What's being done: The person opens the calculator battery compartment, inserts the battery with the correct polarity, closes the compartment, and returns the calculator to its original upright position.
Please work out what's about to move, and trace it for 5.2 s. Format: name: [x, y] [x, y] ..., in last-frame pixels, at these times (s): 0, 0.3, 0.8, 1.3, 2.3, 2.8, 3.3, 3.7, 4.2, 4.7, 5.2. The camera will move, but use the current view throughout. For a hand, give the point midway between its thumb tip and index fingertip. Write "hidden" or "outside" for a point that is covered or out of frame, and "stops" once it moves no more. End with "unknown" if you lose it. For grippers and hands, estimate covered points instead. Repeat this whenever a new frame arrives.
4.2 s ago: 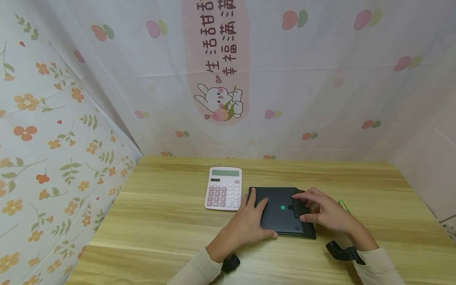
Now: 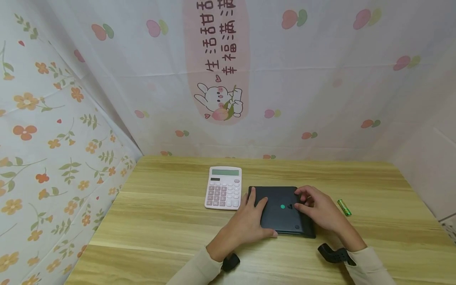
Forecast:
right hand: [298, 200] [299, 201] [303, 199] [308, 195] [306, 195] [306, 195] [306, 195] [307, 195] [309, 194] stops

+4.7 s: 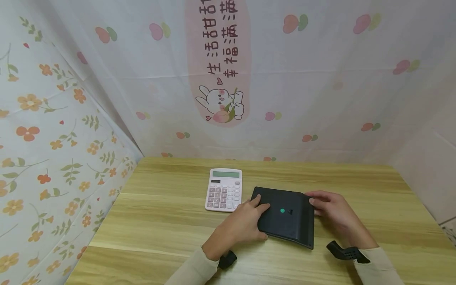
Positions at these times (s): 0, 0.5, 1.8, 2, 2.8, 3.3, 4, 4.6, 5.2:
large black calculator: [284, 216] [286, 214] [288, 194] [286, 193] [291, 196] [289, 200] [285, 204] stops
left hand: [271, 222] [271, 219] [272, 203] [271, 202] [274, 205] [274, 208] [271, 215] [270, 220] [270, 221]
right hand: [311, 198] [311, 197] [324, 185] [324, 184] [330, 184] [320, 179] [309, 179] stops

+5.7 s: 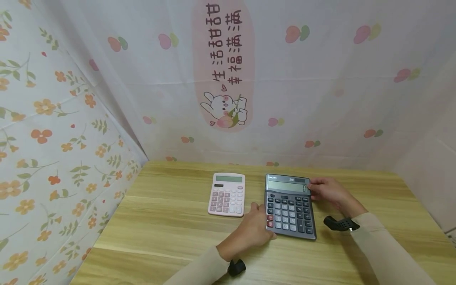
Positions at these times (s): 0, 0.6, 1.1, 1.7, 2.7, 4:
left hand: [274, 225] [279, 222] [281, 221] [282, 222] [280, 222] [282, 233]
right hand: [312, 185] [316, 184] [317, 183] [317, 183] [322, 204] [321, 213]

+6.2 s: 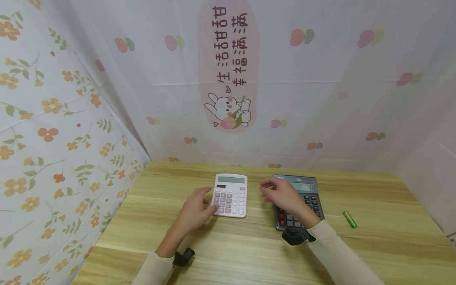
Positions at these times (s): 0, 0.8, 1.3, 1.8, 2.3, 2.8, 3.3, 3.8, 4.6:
right hand: [263, 188] [252, 177] [246, 178] [248, 179] [252, 179] [254, 180] [255, 180] [255, 177] [254, 184]

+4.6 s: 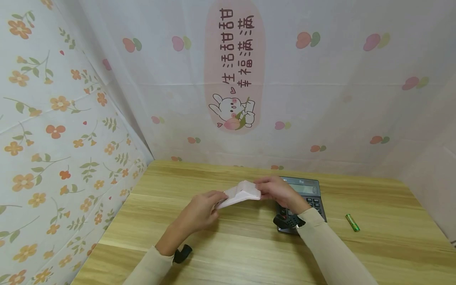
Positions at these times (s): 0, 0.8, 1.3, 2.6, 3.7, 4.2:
small pink calculator: [239, 195] [236, 201] [235, 204] stops
left hand: [224, 205] [219, 209] [220, 211] [221, 213] [235, 206] [242, 208]
right hand: [257, 185] [252, 194] [250, 195] [247, 198] [247, 197] [242, 201]

